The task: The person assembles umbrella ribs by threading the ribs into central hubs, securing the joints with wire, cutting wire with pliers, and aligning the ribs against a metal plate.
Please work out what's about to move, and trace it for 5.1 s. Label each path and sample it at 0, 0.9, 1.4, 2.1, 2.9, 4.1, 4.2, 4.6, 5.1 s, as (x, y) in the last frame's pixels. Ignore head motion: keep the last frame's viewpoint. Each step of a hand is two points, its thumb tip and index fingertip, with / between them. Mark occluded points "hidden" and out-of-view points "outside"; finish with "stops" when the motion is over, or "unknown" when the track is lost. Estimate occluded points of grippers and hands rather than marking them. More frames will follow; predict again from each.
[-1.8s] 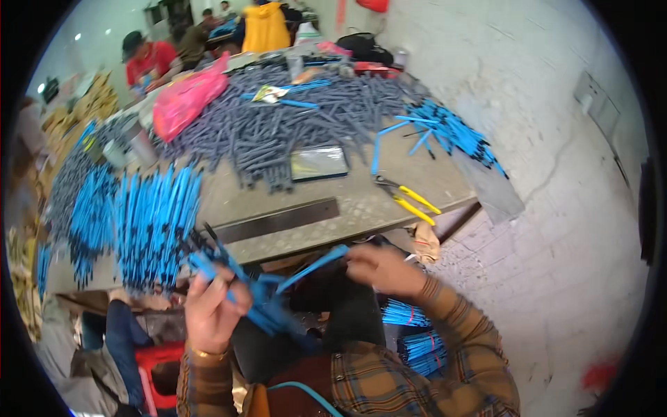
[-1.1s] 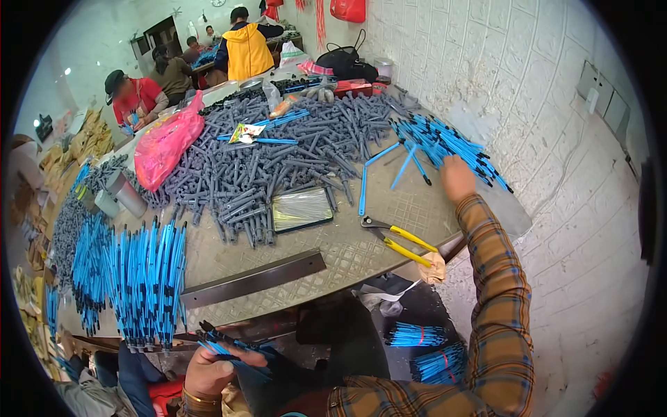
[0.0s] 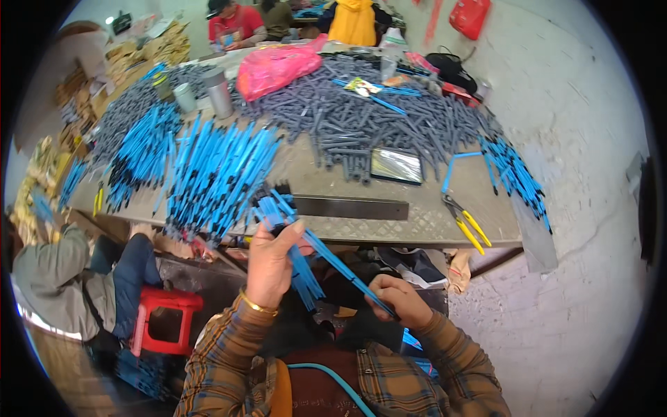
bundle of blue umbrella ribs: (297, 250) (307, 263) (303, 245) (298, 248) (265, 314) (243, 338) (245, 338) (272, 303) (317, 247)
left hand: (298, 225)/(294, 219) (281, 232)/(284, 224) (308, 229)/(300, 222) (291, 238)/(293, 232) (258, 331)/(277, 320) (268, 320)/(302, 340) (270, 315)/(303, 339) (267, 281)/(303, 306) (323, 268)/(335, 257)
right hand: (377, 288)/(373, 295) (376, 294)/(375, 303) (351, 307)/(351, 312) (357, 299)/(358, 283) (311, 349)/(288, 262) (318, 357)/(297, 303) (324, 357)/(295, 302) (342, 268)/(290, 256) (391, 167)/(392, 162)

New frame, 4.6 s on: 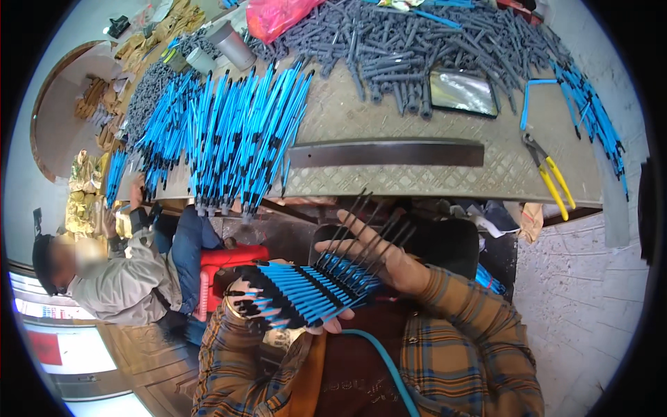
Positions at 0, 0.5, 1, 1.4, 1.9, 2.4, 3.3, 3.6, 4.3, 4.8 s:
bundle of blue umbrella ribs: (307, 290) (364, 209) (357, 189) (359, 183) (359, 185) (361, 188) (362, 193) (362, 194) stops
thin metal wire: hidden hidden hidden (434, 84) (372, 176) (368, 183) (368, 190) (365, 191) (359, 199) (348, 203)
left hand: (302, 261)/(344, 293) (372, 238)/(387, 221) (371, 220)/(385, 202) (378, 196)/(385, 180) (372, 200)/(382, 186) (377, 206)/(388, 192) (374, 207)/(389, 197) (371, 207)/(387, 200) (376, 216)/(389, 212) (374, 216)/(385, 210)
right hand: (394, 245)/(333, 220) (453, 91)/(454, 85) (458, 84)/(462, 84) (443, 88)/(443, 85) (393, 175)/(383, 164) (391, 182)/(381, 171) (391, 189)/(366, 177) (386, 190)/(363, 178) (374, 206)/(359, 190) (377, 211)/(351, 191)

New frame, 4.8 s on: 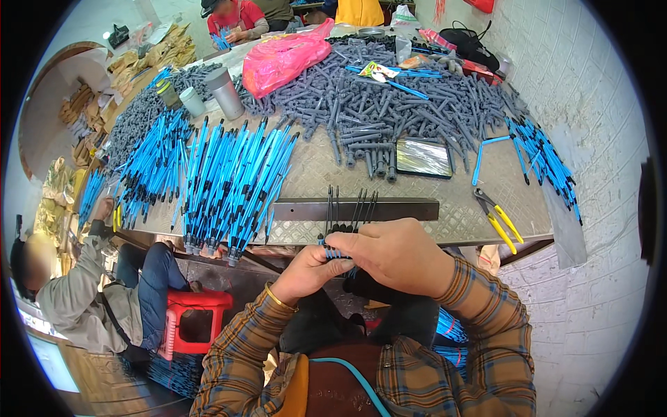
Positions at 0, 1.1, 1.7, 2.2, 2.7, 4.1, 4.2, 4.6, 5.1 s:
thin metal wire: (333, 250) (332, 243) (332, 233) (331, 237) (332, 233) (339, 245) (340, 247) (342, 252) (343, 259)
thin metal wire: hidden hidden (386, 167) (365, 225) (373, 218) (367, 230) (364, 231) (360, 233) (350, 238)
left hand: (349, 263)/(358, 259) (340, 262)/(350, 257) (341, 255)/(351, 248) (341, 257)/(352, 250) (337, 254)/(348, 250) (345, 263)/(353, 254) (346, 264)/(354, 255) (347, 268)/(357, 258) (347, 272)/(355, 263)
right hand: (356, 257)/(337, 241) (407, 152)/(411, 150) (397, 173)/(393, 165) (382, 235)/(379, 226) (391, 218)/(392, 214) (379, 236)/(373, 227) (378, 237)/(372, 227) (368, 243)/(360, 232) (358, 243)/(345, 228)

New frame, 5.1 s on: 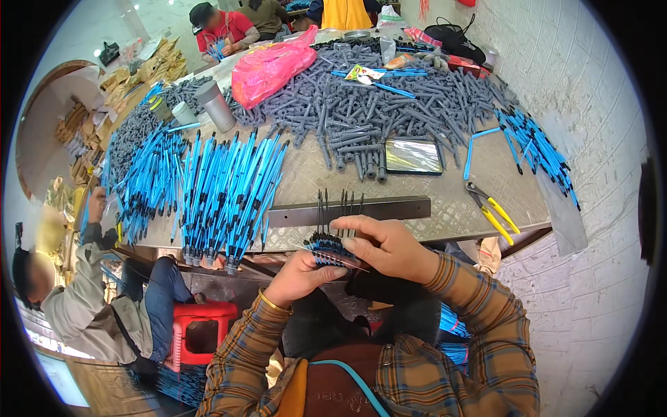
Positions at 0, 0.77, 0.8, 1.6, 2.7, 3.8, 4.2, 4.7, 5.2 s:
thin metal wire: (342, 240) (333, 243) (333, 243) (327, 252) hidden (334, 237) stops
right hand: (350, 244)/(337, 229) (347, 253)/(336, 237) (347, 252)/(335, 237) (345, 253)/(324, 243) (309, 243)/(313, 237) (415, 149)/(418, 147) (412, 163)/(411, 160) (401, 202)/(385, 194) (396, 200)/(381, 193)

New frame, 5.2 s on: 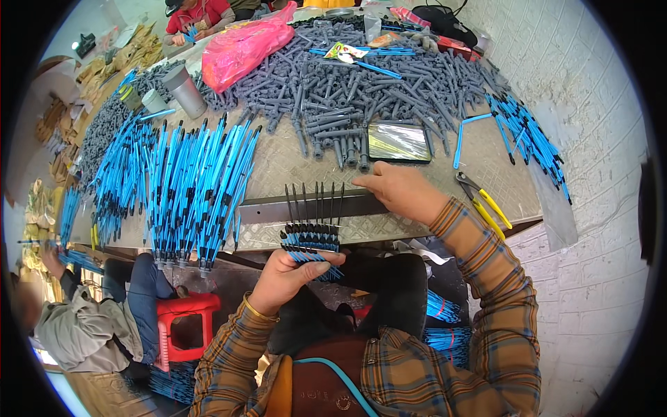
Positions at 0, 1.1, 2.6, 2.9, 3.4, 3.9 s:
bundle of blue umbrella ribs: (313, 248) (305, 244) (321, 286) (308, 334) (325, 334) (313, 326)
thin metal wire: (314, 250) (302, 250) (303, 290) (295, 340) (317, 340) (319, 286)
thin metal wire: (314, 234) (308, 227) (316, 283) (283, 330) (309, 328) (313, 280)
left hand: (326, 267)/(337, 256) (314, 267)/(327, 259) (314, 317)/(328, 308) (307, 366)/(315, 359) (321, 352)/(327, 343) (305, 312)/(301, 298)
right hand: (380, 191)/(362, 183) (328, 189)/(317, 185) (348, 240)/(329, 230) (337, 319)/(319, 314) (335, 353)/(318, 330) (303, 325)/(305, 307)

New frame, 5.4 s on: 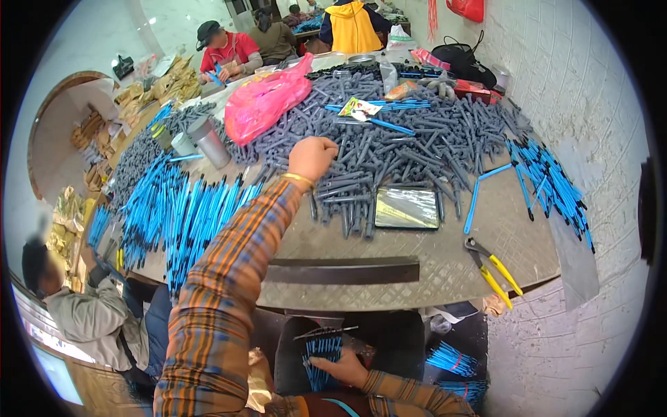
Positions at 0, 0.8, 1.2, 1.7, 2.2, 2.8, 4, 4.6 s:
bundle of blue umbrella ribs: (323, 362) (328, 355) (322, 360) (313, 361) (305, 361) (302, 364) stops
thin metal wire: (324, 333) (330, 330) (325, 328) (312, 319) (300, 316) (282, 325) (285, 333) (288, 332)
thin metal wire: (316, 330) (322, 328) (317, 328) (301, 320) hidden hidden hidden hidden
gray plastic umbrella hub: hidden (345, 132) (316, 155) (261, 315) (266, 327) (262, 326) (269, 334) (270, 335)
left hand: (337, 154)/(337, 151) (345, 146)/(347, 142) (313, 145)/(319, 140) (250, 306)/(264, 297) (257, 321)/(270, 312) (265, 340)/(271, 321) (273, 347)/(272, 325) (275, 348)/(277, 328)
right hand: (313, 359)/(309, 359) (319, 353)/(315, 352) (313, 358)/(309, 357) (301, 358)/(298, 354) (293, 357)/(292, 353) stops

